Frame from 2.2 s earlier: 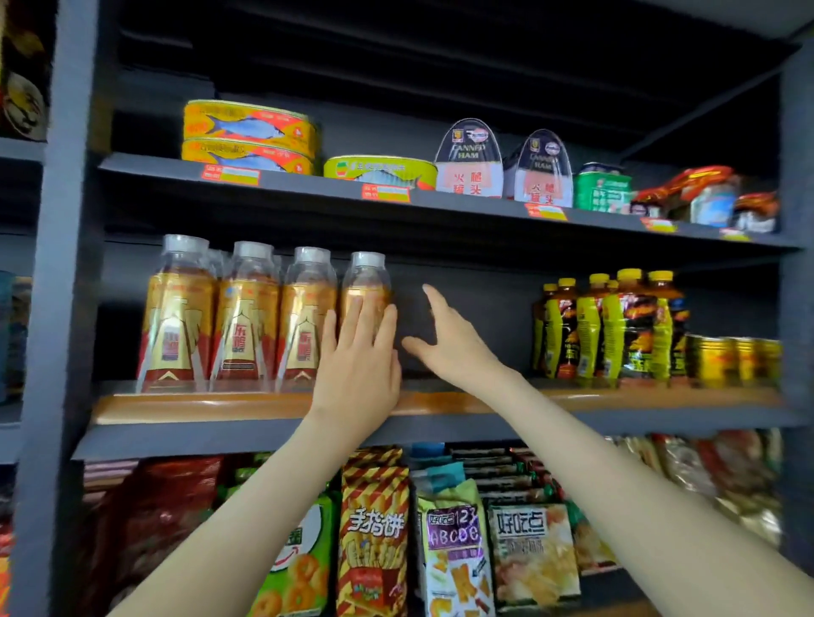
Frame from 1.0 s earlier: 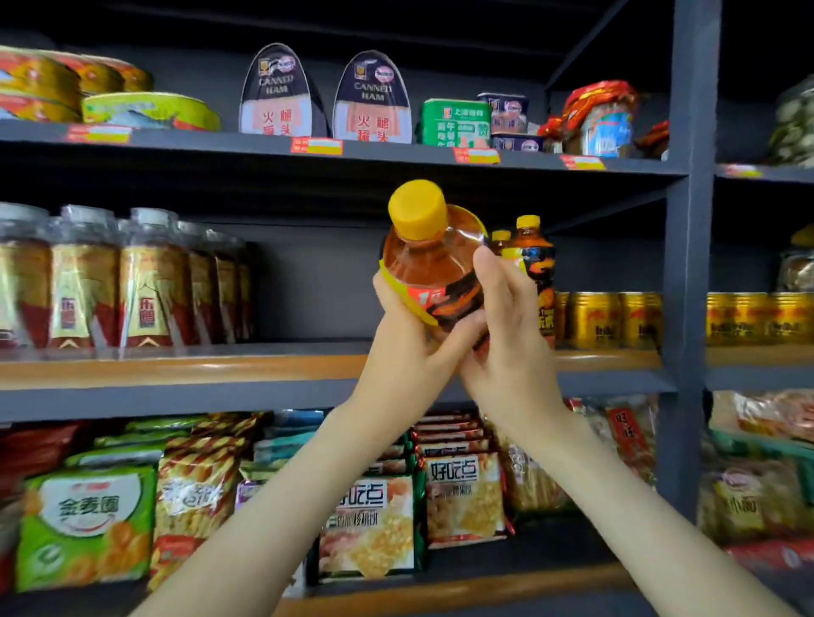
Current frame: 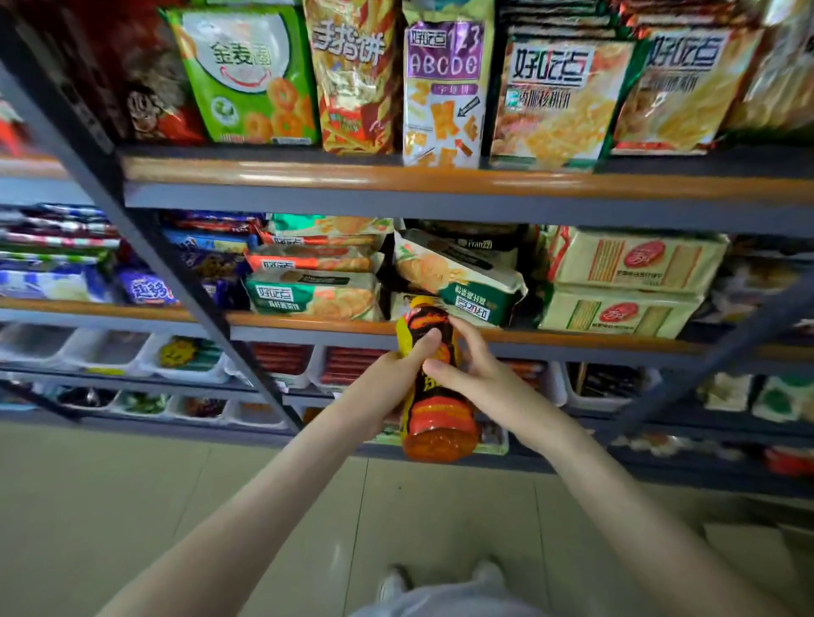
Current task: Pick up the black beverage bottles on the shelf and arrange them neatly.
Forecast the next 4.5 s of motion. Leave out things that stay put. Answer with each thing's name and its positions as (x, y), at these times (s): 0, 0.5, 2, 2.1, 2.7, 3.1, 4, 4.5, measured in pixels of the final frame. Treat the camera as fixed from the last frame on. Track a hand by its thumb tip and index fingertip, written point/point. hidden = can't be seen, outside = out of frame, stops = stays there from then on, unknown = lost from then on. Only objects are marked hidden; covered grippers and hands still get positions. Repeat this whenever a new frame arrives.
black energy drink bottle with yellow cap: (435, 379) (483, 362) (455, 278) (452, 223) hidden outside outside outside
left hand: (442, 330)/(444, 361) (471, 359)/(444, 346) (447, 325)/(436, 221) (421, 275)/(419, 176) outside outside outside outside
right hand: (421, 358)/(440, 307) (471, 349)/(463, 329) (436, 306)/(487, 198) (427, 260)/(483, 126) unknown

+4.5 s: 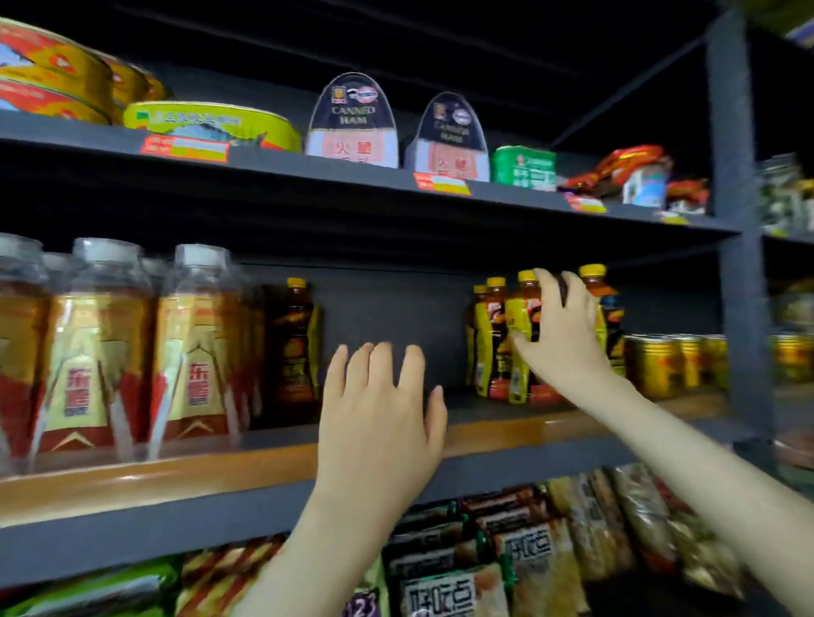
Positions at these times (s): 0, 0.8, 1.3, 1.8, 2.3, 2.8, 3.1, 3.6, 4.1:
black energy drink bottle with yellow cap: (604, 324) (774, 306) outside outside outside outside outside outside outside
left hand: (429, 389)/(400, 362) (536, 436)/(492, 397) outside outside outside outside outside outside outside
right hand: (516, 328)/(537, 269) (674, 324)/(784, 256) outside outside outside outside outside outside outside/(589, 599)

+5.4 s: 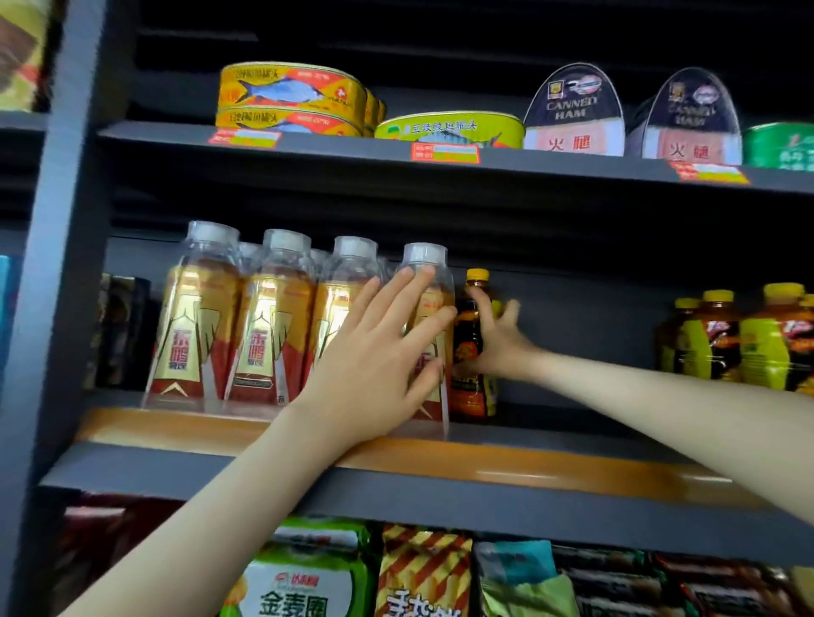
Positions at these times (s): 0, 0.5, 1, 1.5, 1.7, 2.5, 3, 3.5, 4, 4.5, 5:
black energy drink bottle with yellow cap: (778, 350) (778, 350) (775, 376) outside outside outside outside outside outside outside (577, 331)
left hand: (437, 354)/(443, 312) (534, 361)/(512, 334) (794, 422)/(733, 405) outside outside unknown
right hand: (452, 369)/(464, 285) (590, 331)/(567, 265) (761, 385)/(773, 300) outside unknown

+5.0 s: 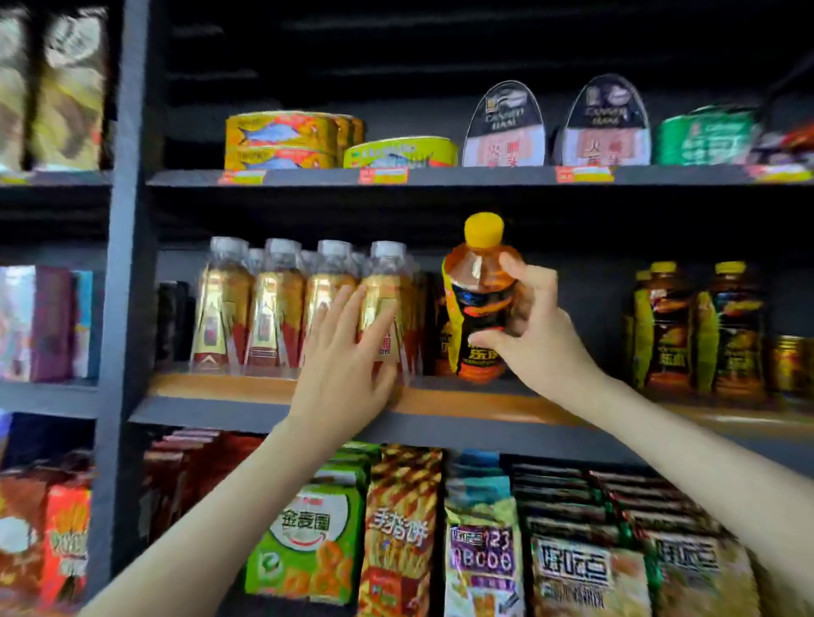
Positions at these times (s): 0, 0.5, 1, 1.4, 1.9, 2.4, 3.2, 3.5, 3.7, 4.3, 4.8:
black energy drink bottle with yellow cap: (480, 302) (453, 316) stops
black energy drink bottle with yellow cap: (730, 333) (730, 333) (730, 333) (725, 334) (715, 331) outside outside outside outside outside outside
left hand: (388, 355)/(389, 306) (402, 343)/(404, 305) (448, 347)/(439, 329) (624, 373)/(605, 375) (635, 381)/(609, 404) (672, 393)/(630, 354) outside outside outside outside outside
right hand: (467, 339)/(500, 260) (441, 349)/(462, 266) (529, 330)/(543, 263) (732, 346)/(744, 275) (718, 336)/(717, 274) outside outside outside outside outside outside

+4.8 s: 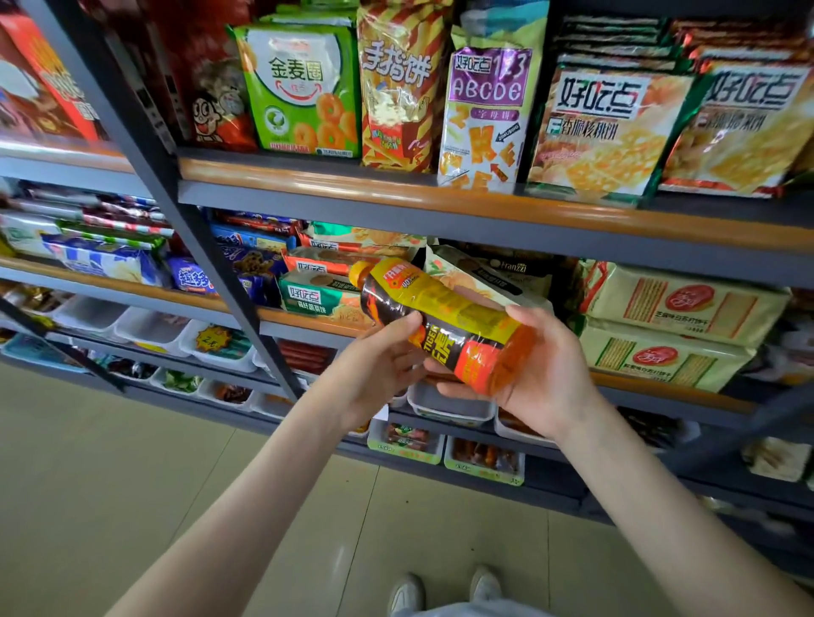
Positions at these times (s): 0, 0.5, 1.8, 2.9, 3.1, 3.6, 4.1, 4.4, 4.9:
black energy drink bottle with yellow cap: (441, 326) (462, 229) outside outside stops
black energy drink bottle with yellow cap: outside outside outside outside outside hidden (448, 153) (393, 316) (368, 389)
left hand: (428, 318)/(437, 326) (503, 214)/(433, 196) outside outside outside unknown
right hand: (501, 311)/(445, 293) (439, 278)/(463, 237) outside outside outside unknown

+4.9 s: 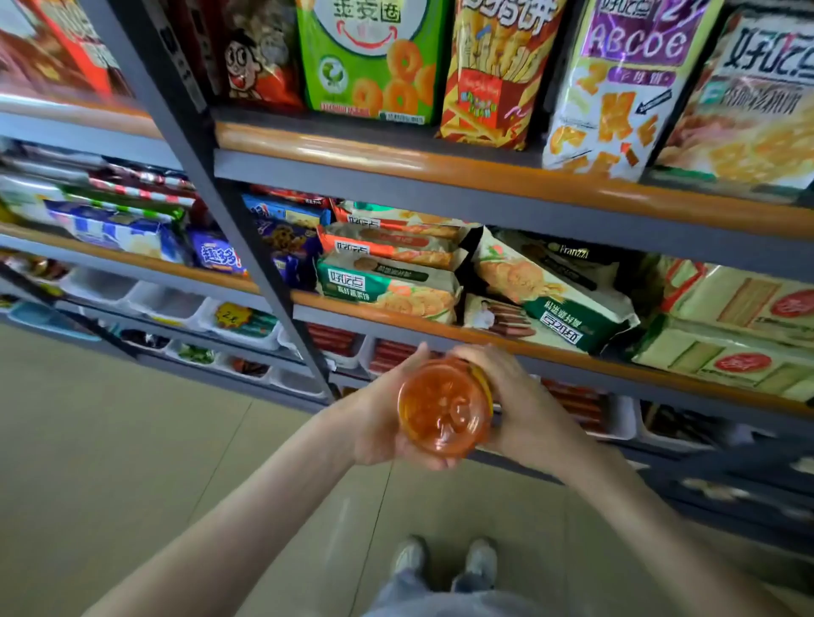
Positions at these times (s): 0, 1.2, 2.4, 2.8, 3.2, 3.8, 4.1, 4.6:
black energy drink bottle with yellow cap: (445, 406) (517, 375) hidden hidden hidden outside stops
left hand: (443, 360)/(466, 420) (529, 401)/(496, 363) unknown
right hand: (438, 432)/(441, 353) (506, 377)/(568, 304) unknown

